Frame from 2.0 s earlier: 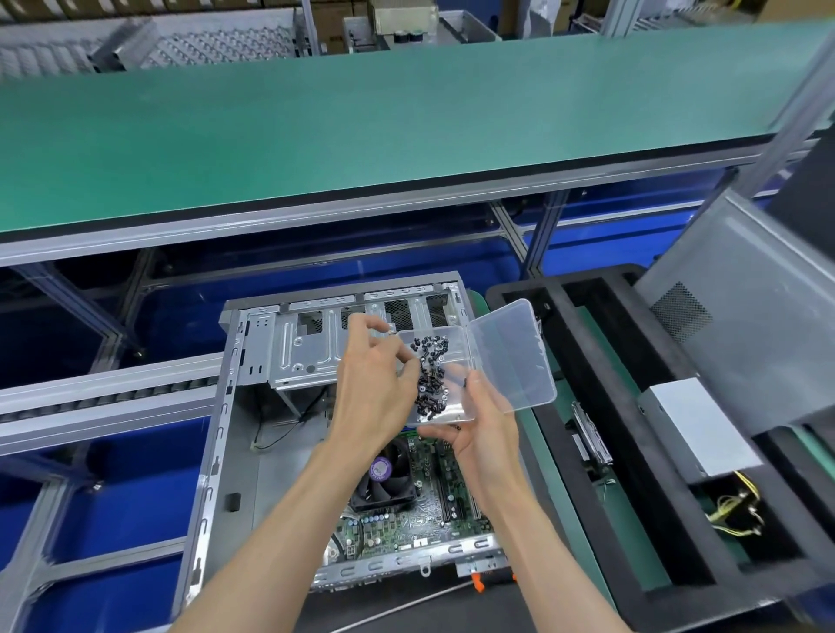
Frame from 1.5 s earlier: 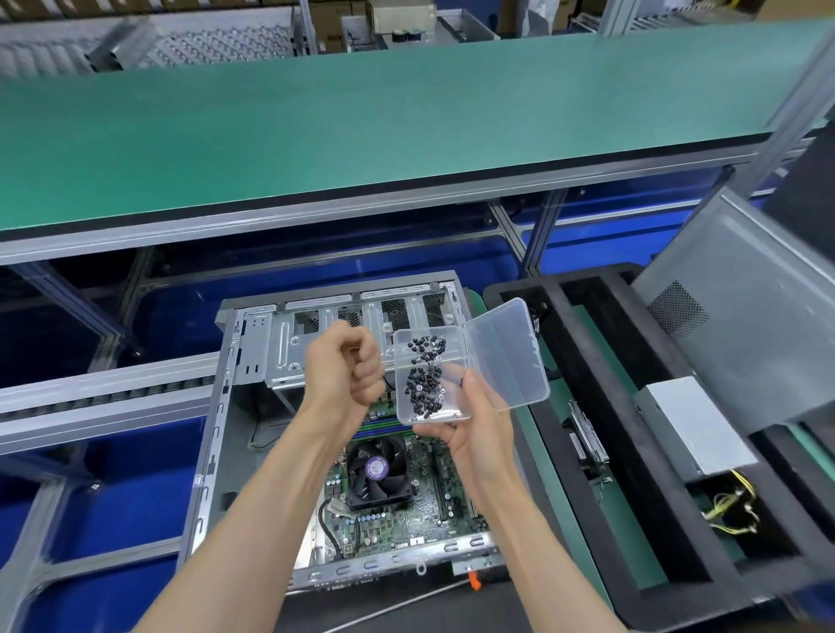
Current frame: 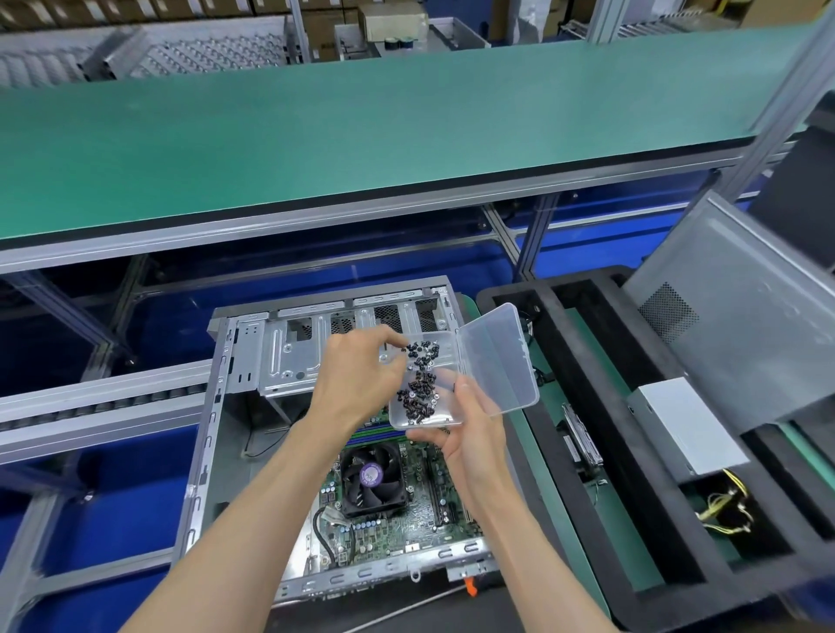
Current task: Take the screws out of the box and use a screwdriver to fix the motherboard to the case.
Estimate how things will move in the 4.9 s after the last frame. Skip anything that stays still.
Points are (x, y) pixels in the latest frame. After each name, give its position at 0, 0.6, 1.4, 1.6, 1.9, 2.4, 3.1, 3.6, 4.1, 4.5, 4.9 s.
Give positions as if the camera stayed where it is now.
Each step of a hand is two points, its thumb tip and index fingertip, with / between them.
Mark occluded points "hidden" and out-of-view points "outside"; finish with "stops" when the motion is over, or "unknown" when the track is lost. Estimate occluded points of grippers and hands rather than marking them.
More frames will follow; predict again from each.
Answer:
left hand: (400, 348)/(408, 345) (421, 355)/(423, 350) (399, 331)/(403, 349) (379, 329)/(376, 349) (423, 349)/(428, 340) (430, 343)/(417, 344) (359, 311)/(354, 329) (418, 348)/(419, 340) (408, 322)/(407, 337) (413, 345)/(421, 343) (419, 346)/(418, 351)

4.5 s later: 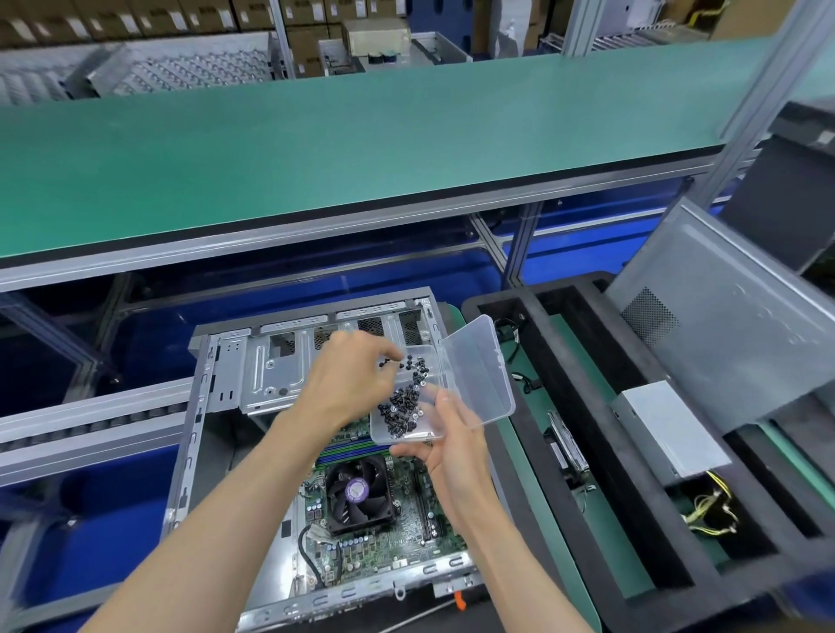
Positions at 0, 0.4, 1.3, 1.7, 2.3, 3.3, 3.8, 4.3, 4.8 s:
clear plastic screw box: (410, 394) (412, 395) (417, 394) (443, 405) (453, 409) (466, 383) (509, 386) (514, 474) (507, 480)
left hand: (394, 358)/(403, 355) (401, 358)/(400, 363) (396, 352)/(402, 398) (416, 358)/(410, 348) (443, 363)/(436, 367) (417, 336)/(446, 383) (461, 349)/(471, 393) (404, 388)/(397, 421) (396, 409)/(376, 431)
right hand: (437, 390)/(415, 385) (437, 392)/(414, 387) (444, 385)/(454, 347) (467, 392)/(466, 363) (462, 397)/(459, 369) (444, 429)/(471, 351) (515, 382)/(541, 337) (521, 477)/(514, 450) (521, 477)/(518, 467)

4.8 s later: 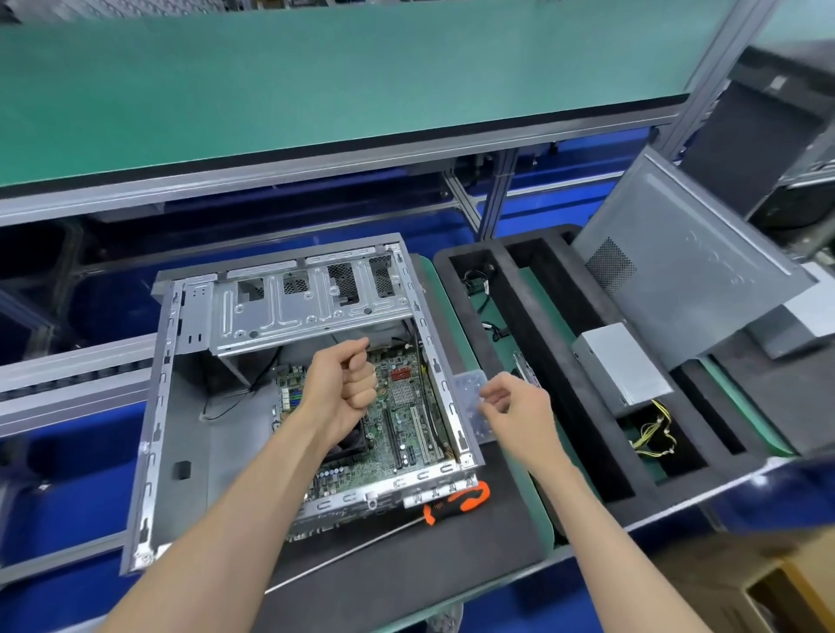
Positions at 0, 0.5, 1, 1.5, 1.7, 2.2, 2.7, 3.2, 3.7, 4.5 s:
clear plastic screw box: (470, 402) (474, 438) (474, 438) (474, 438) (474, 438) (474, 438) hidden hidden hidden hidden
long screwdriver with orange and black handle: (428, 516) (427, 522) (435, 547) (436, 538) (442, 463) (426, 236) (283, 257) (261, 285) (250, 293) (269, 263)
handful of small black screws: hidden hidden hidden hidden hidden hidden (258, 381) (236, 346) (238, 335) hidden
left hand: (366, 346)/(347, 365) (381, 370)/(356, 393) (371, 386)/(347, 415) (367, 390)/(342, 418) (350, 389)/(321, 415) (285, 375)/(260, 405) (263, 343)/(294, 322) (269, 335)/(282, 265) (261, 321)/(270, 264) (258, 283)/(274, 270)
right hand: (485, 407)/(483, 398) (476, 524)/(482, 480) (471, 538)/(476, 520) (466, 487)/(473, 467) (443, 371)/(451, 369) (470, 139)/(466, 162) (287, 177)/(294, 165) (256, 302)/(258, 305) (258, 302)/(247, 295) (258, 271)/(269, 270)

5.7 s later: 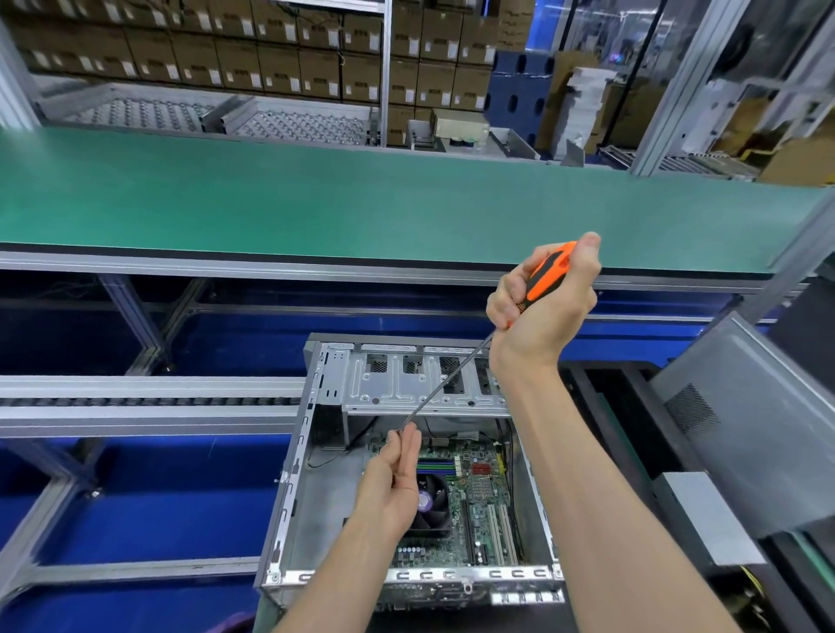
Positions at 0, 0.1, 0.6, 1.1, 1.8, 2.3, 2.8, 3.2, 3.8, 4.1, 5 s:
long screwdriver with orange and black handle: (506, 324) (505, 322) (504, 319) (507, 315) (515, 299) (502, 301) (471, 299) (456, 272) (417, 288) (398, 302) (390, 328)
handful of small black screws: hidden hidden (381, 475) (383, 469) (386, 455) (385, 463) (378, 473) (369, 478) hidden hidden hidden
single small black screw: hidden (402, 423) (377, 423) (381, 419) (378, 408) (381, 413) (379, 423) (392, 391) (387, 393) (389, 394) hidden
left hand: (403, 437)/(409, 430) (398, 434)/(407, 429) (379, 426)/(386, 419) (383, 419)/(391, 415) (381, 408)/(391, 402) (382, 414)/(391, 409) (381, 427)/(386, 419) (362, 434)/(386, 431) (371, 436)/(368, 425) (373, 434)/(381, 420) (358, 457)/(368, 442)
right hand: (582, 236)/(528, 269) (583, 238)/(529, 269) (583, 237)/(528, 266) (576, 236)/(527, 262) (582, 223)/(535, 247) (559, 224)/(519, 244) (482, 251)/(497, 236) (463, 221)/(480, 198) (412, 241)/(423, 216) (387, 263)/(396, 239) (377, 298)/(387, 278)

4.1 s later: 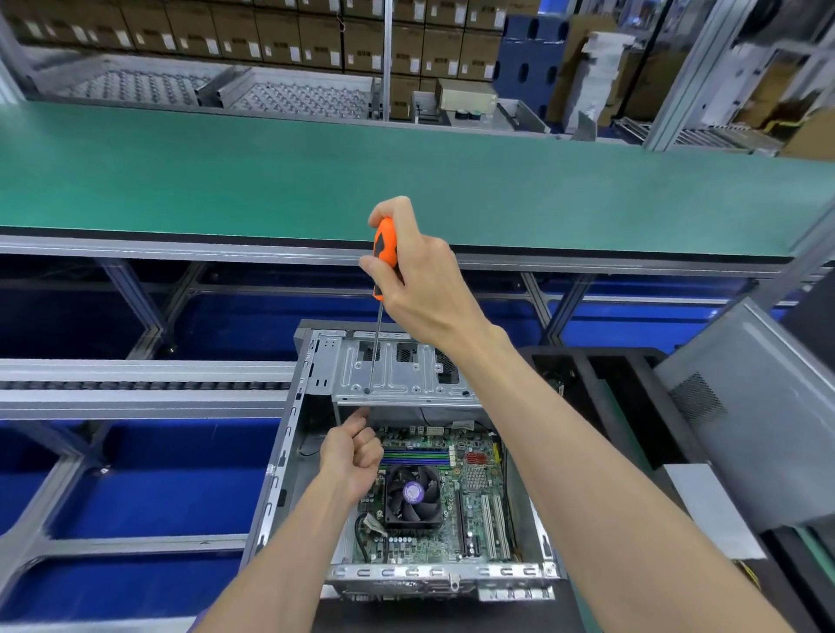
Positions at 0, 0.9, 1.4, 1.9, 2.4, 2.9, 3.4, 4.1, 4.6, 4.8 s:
long screwdriver with orange and black handle: (381, 294) (375, 320) (369, 333) (364, 331) (366, 337) (369, 342) (366, 351) (365, 352) (366, 349) (367, 345)
left hand: (364, 425)/(371, 411) (350, 447)/(361, 431) (346, 441)/(356, 416) (350, 445)/(359, 418) (362, 445)/(354, 427) (359, 447)/(357, 430) stops
right hand: (368, 252)/(378, 225) (361, 288)/(372, 267) (354, 307)/(364, 286) (344, 305)/(363, 285) (364, 312)/(360, 297) (352, 301)/(377, 299) (360, 316)/(361, 303) (356, 318)/(353, 300) (351, 308)/(364, 294) (356, 306)/(362, 291)

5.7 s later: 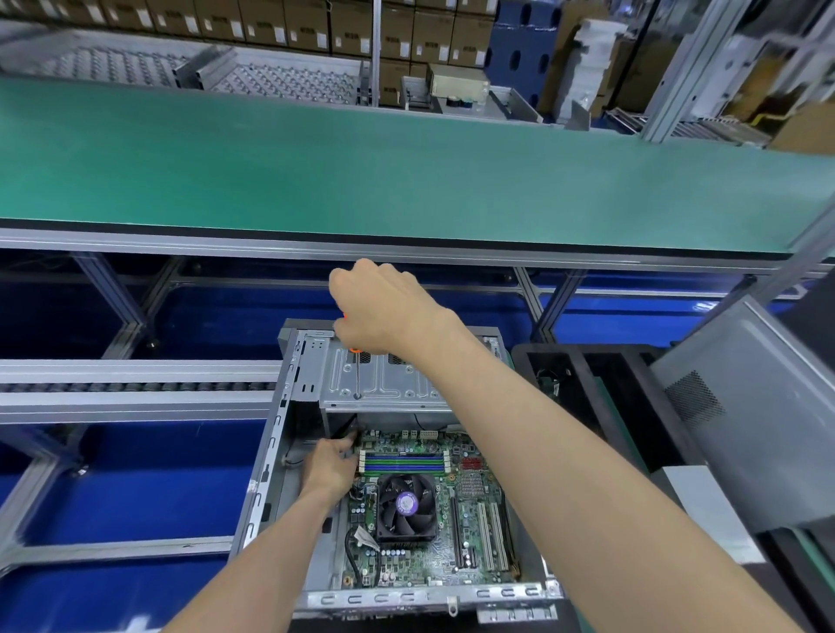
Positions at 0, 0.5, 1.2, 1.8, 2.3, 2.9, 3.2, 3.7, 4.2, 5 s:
long screwdriver with orange and black handle: (356, 350) (355, 356) (357, 354) (357, 356) (351, 356) (351, 350) (349, 351) (353, 335) (462, 271) (449, 304)
left hand: (350, 455)/(349, 435) (347, 455)/(351, 437) (351, 454)/(348, 435) (350, 454)/(349, 431) (348, 455)/(349, 433) (347, 455)/(349, 434) (346, 453)/(349, 433) (349, 446)/(350, 440) (356, 434)/(341, 453) (374, 471)/(396, 416)
right hand: (347, 311)/(353, 300) (347, 323)/(343, 298) (343, 309)/(350, 295) (342, 309)/(348, 291) (343, 310)/(341, 293) (334, 307)/(347, 290) (331, 308)/(341, 286) (358, 310)/(346, 280) (470, 205)/(498, 161) (458, 210)/(484, 200)

